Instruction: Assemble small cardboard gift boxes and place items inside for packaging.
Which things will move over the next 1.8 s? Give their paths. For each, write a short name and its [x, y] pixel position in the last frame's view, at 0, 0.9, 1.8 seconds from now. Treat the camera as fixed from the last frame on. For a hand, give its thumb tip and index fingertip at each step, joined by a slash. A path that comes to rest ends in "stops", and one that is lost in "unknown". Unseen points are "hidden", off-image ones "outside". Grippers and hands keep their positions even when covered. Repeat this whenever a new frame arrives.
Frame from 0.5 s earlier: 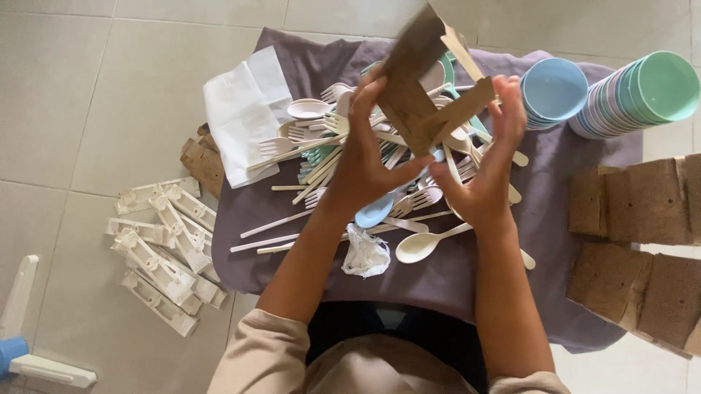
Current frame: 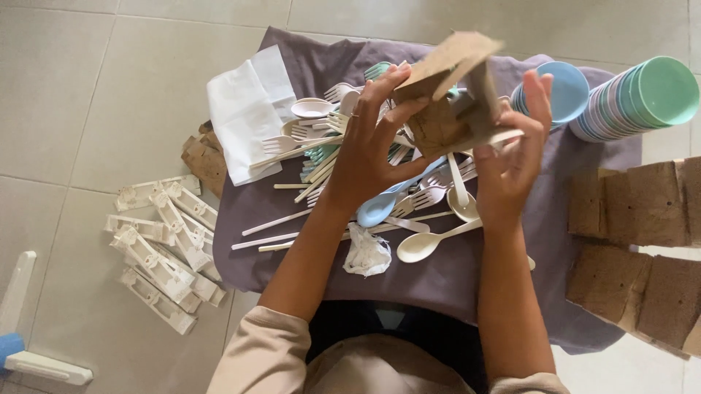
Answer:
brown cardboard gift box: [449, 94] [464, 88] [441, 84]
left hand: [440, 151]/[426, 100] [445, 157]/[437, 125] [420, 149]/[390, 78]
right hand: [475, 135]/[500, 115] [483, 130]/[504, 98] [476, 134]/[496, 120]

